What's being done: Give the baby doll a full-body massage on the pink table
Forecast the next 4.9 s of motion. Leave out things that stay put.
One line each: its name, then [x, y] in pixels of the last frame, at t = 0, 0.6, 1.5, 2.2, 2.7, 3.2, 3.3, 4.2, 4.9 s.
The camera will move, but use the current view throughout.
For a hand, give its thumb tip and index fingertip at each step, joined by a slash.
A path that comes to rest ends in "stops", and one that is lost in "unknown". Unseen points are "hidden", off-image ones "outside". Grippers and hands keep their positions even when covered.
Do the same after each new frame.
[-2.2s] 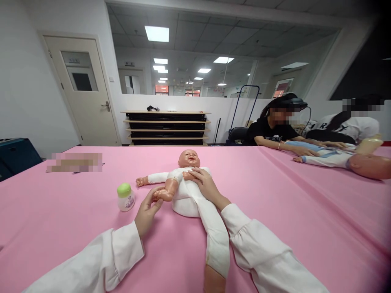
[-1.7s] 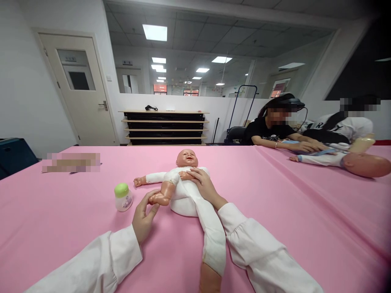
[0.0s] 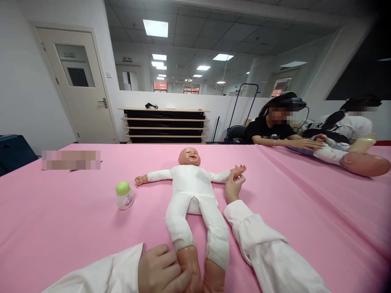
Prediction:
left hand: [189, 276]/[192, 273] [167, 200]/[167, 190] [168, 220]/[168, 208] [196, 291]/[195, 283] outside/[193, 284] [195, 278]/[190, 285] [193, 275]/[192, 283] [165, 196]/[166, 185] [163, 202]/[164, 189]
right hand: [232, 171]/[238, 170] [205, 176]/[198, 170] [222, 171]/[228, 164] [232, 174]/[237, 171] [233, 175]/[238, 171] [232, 174]/[237, 171] [232, 174]/[237, 171] [201, 178]/[195, 171] [203, 178]/[199, 170]

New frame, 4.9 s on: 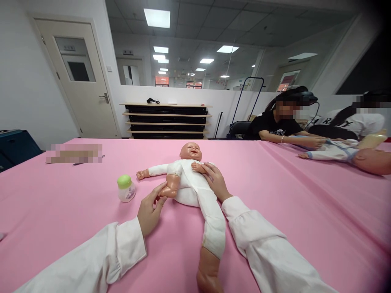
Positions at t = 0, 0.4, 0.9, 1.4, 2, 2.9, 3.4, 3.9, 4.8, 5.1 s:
left hand: [164, 195]/[166, 183] [170, 221]/[179, 212] [193, 278]/[192, 273] [191, 284]/[196, 267] [152, 175]/[151, 164] [153, 166]/[138, 162] [159, 161]/[149, 162] [172, 164]/[172, 151] [169, 165]/[162, 151] [163, 164]/[148, 158]
right hand: [205, 173]/[200, 164] [209, 171]/[209, 161] [240, 171]/[250, 171] [235, 179]/[238, 173] outside/[215, 257] unknown

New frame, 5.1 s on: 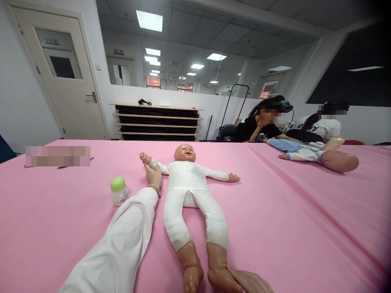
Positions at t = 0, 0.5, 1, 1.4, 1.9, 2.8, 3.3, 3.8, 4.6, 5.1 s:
left hand: [158, 166]/[143, 160] [156, 166]/[139, 164] [161, 162]/[145, 154] [169, 164]/[164, 151] [173, 169]/[181, 161] [157, 164]/[143, 160] [158, 164]/[144, 157] [166, 164]/[157, 152] [168, 169]/[176, 159] [162, 165]/[154, 153]

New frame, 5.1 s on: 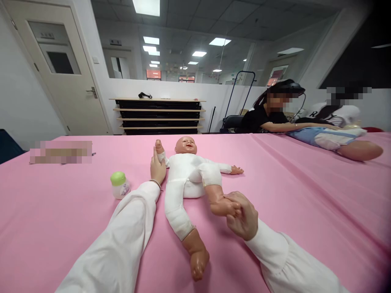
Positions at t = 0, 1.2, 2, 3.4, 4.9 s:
left hand: [163, 159]/[154, 147] [149, 164]/[132, 159] [157, 163]/[156, 152] [226, 162]/[228, 158] unknown
right hand: [228, 212]/[225, 198] [229, 259]/[205, 245] [220, 163]/[211, 166] [232, 159]/[228, 155] [229, 159]/[222, 158]

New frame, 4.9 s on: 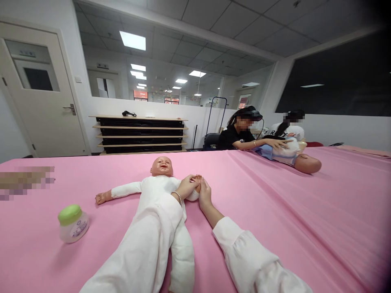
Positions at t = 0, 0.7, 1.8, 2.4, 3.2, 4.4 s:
right hand: [201, 178]/[196, 176] [200, 178]/[198, 176] [199, 180]/[196, 179] [213, 176]/[209, 178] [198, 184]/[193, 176] [197, 185]/[193, 178]

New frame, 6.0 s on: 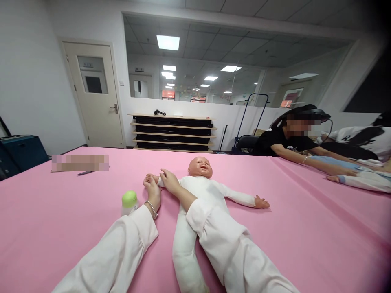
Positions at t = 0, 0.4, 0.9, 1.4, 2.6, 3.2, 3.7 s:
left hand: [152, 176]/[149, 174] [159, 175]/[162, 173] [158, 175]/[162, 175] [157, 176]/[162, 174] [160, 176]/[160, 171] [159, 176]/[163, 174] unknown
right hand: [161, 174]/[158, 172] [159, 173]/[158, 175] [159, 172]/[160, 176] [160, 174]/[162, 177] [161, 172]/[160, 175] [161, 172]/[163, 178] [159, 226]/[146, 219]

